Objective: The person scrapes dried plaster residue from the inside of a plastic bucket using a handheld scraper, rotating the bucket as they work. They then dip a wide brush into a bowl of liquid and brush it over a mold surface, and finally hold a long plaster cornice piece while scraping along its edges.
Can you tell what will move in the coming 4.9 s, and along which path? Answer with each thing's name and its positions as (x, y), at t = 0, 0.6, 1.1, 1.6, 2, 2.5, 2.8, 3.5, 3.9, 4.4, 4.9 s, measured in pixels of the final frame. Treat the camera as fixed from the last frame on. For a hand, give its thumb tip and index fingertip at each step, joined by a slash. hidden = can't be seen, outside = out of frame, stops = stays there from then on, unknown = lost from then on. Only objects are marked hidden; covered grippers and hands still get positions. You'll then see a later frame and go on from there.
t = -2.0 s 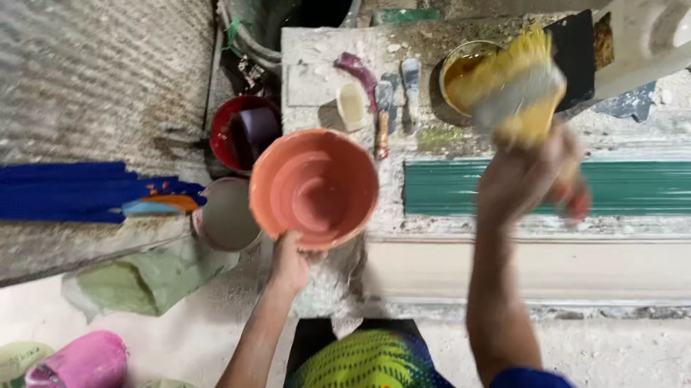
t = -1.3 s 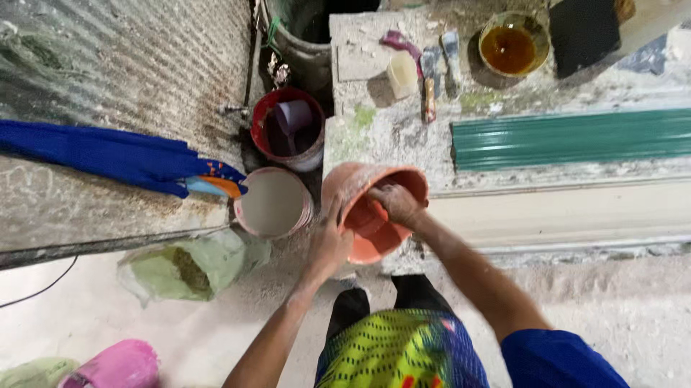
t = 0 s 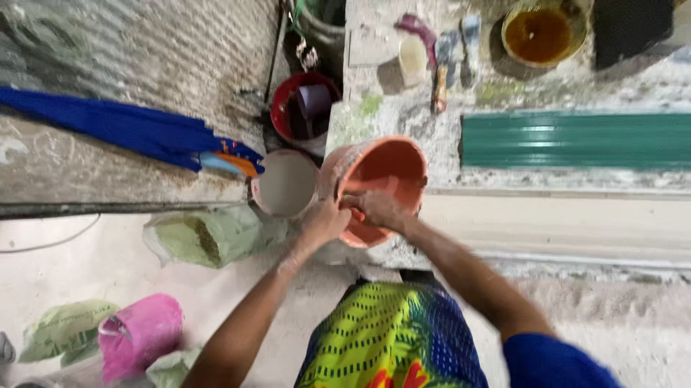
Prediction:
orange plastic bucket: (371, 190) (366, 209) (367, 189) (352, 204) (349, 215) (349, 199) (356, 192) (345, 209) (351, 204) (337, 195) (324, 192)
wide yellow brush with red tip: (356, 209) (404, 202) (379, 218) (359, 194) (376, 207) (385, 193) (380, 196) (377, 204) (377, 221) (375, 193) (347, 191)
left hand: (345, 209)/(331, 165) (353, 258)/(328, 233) (337, 228)/(338, 230) (327, 228)/(317, 212) (344, 254)/(316, 236) (325, 229)/(315, 216) (332, 228)/(330, 224) (338, 248)/(321, 229) (333, 239)/(324, 229) (326, 229)/(297, 211) (321, 240)/(297, 219)
right hand: (344, 207)/(341, 201) (389, 209)/(390, 201) (391, 207)/(390, 207) (354, 201)/(347, 188) (373, 206)/(371, 199) (386, 204)/(395, 204) (373, 203)/(376, 197) (363, 203)/(361, 196) (372, 212)/(378, 217) (369, 198)/(369, 192) (323, 195)/(325, 183)

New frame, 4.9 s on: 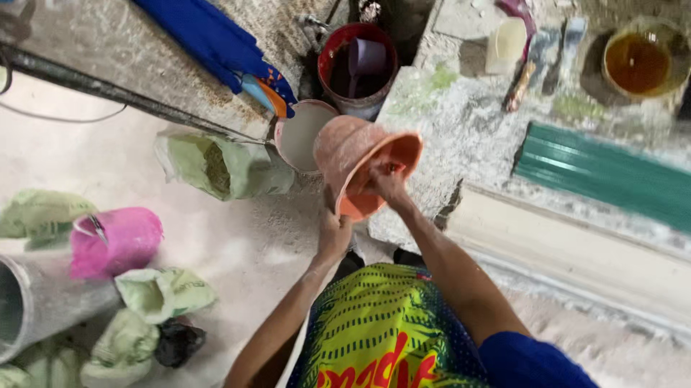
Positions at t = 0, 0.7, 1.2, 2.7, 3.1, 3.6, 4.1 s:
orange plastic bucket: (363, 164) (369, 172) (389, 169) (386, 185) (385, 182) (384, 172) (377, 163)
wide yellow brush with red tip: (385, 170) hidden hidden (410, 199) (412, 218) (405, 190) (406, 169)
left hand: (345, 211)/(328, 183) (348, 211)/(333, 183) (364, 212)/(343, 187) (367, 227)/(343, 203) (354, 210)/(335, 189) (361, 209)/(342, 181) (362, 209)/(333, 185)
right hand: (361, 167)/(366, 154) (381, 177)/(378, 170) (403, 177)/(407, 168) (399, 195)/(395, 194) (412, 220)/(408, 217) (405, 198)/(409, 195) (374, 183)/(376, 173)

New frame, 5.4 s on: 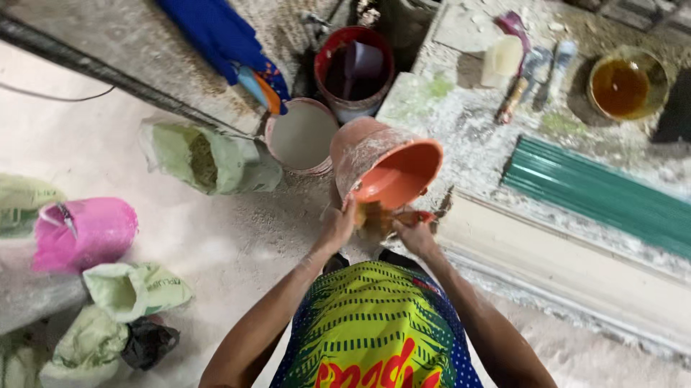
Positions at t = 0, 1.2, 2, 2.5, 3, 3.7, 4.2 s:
orange plastic bucket: (383, 165) (377, 184) (429, 81) (431, 90) (437, 100) stops
wide yellow brush with red tip: (389, 218) (396, 214) (564, 193) (626, 93) (623, 87) stops
narrow metal scraper with grey handle: (560, 69) (560, 69) (560, 69) (560, 69) (553, 87) (472, 254) (475, 280)
left hand: (355, 197)/(344, 181) (344, 210)/(322, 188) (386, 105)/(400, 116) (371, 148)/(375, 155) (417, 259)/(403, 237) (400, 263)/(393, 240) (422, 261)/(412, 257)
right hand: (395, 219)/(394, 214) (395, 212)/(395, 218) (565, 201)/(564, 199) (636, 87)/(623, 90) (522, 109)/(531, 110) (462, 268)/(445, 275) (455, 284)/(463, 285)

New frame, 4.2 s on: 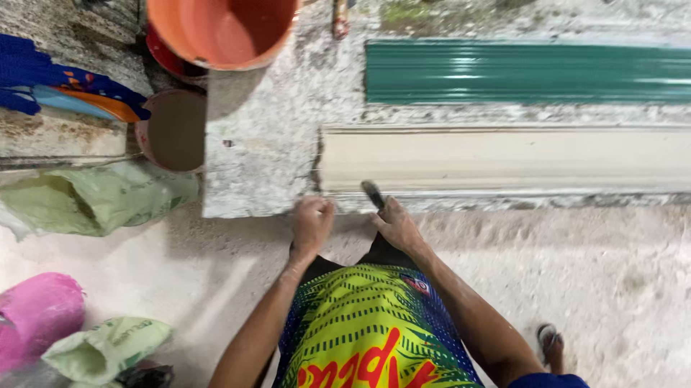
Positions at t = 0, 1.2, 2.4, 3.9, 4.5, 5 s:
narrow metal scraper with grey handle: (377, 200) (617, 141) (609, 97) (374, 119) (349, 122) (316, 125)
long green ribbed mold: (529, 73) (629, 96) (560, 49) (519, 34) stops
left hand: (334, 203)/(325, 204) (320, 127)/(322, 129) (325, 87)/(307, 81) (368, 146)/(303, 149) (368, 136)/(297, 134) (375, 138)/(313, 137)
right hand: (371, 212)/(382, 208) (611, 120)/(594, 125) (598, 80)/(573, 103) (382, 125)/(376, 121) (341, 129)/(340, 124) (323, 135)/(323, 129)

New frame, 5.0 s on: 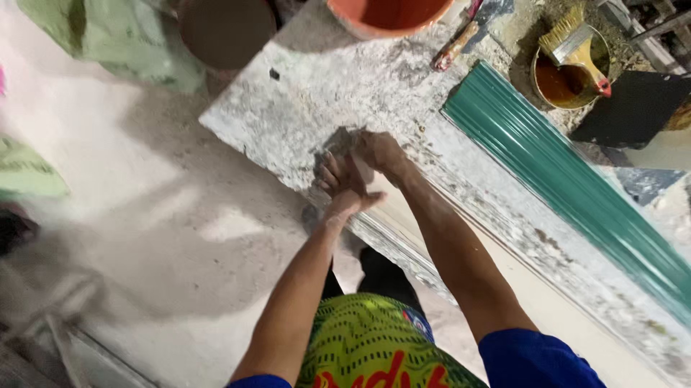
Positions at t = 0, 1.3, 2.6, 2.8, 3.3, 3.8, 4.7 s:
narrow metal scraper with grey handle: (362, 140) (352, 172) (499, 288) (381, 212) (482, 276) (601, 375) (518, 297)
left hand: (396, 186)/(345, 142) (326, 217)/(321, 188) (325, 226)/(348, 179) (329, 227)/(344, 180) (378, 248)/(402, 206) (420, 300)/(444, 259) (466, 253)/(463, 225)
right hand: (356, 148)/(359, 143) (344, 174)/(351, 166) (544, 306)/(527, 295) (440, 226)/(430, 221) (527, 283)/(511, 275) (644, 378)/(622, 364) (558, 310)/(540, 301)

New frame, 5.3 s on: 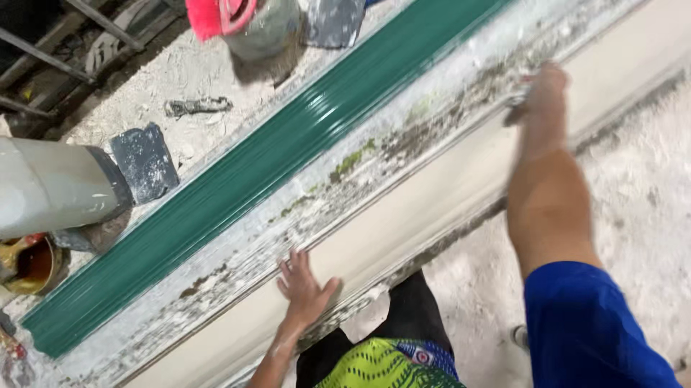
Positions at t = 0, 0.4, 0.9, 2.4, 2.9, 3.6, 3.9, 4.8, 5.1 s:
narrow metal scraper with grey handle: (525, 97) (393, 203) (358, 207) (524, 88) outside outside outside outside (617, 13)
left hand: (342, 277)/(304, 248) (309, 273)/(290, 247) (250, 282)/(218, 270) (414, 185)/(374, 177) (549, 110)/(499, 94) (554, 110)/(497, 97) (552, 109)/(496, 93) (547, 118)/(491, 102) (549, 117)/(492, 101)
right hand: (554, 50)/(528, 65) (413, 162)/(398, 172) (380, 171)/(365, 180) (532, 52)/(512, 75) outside outside outside outside outside

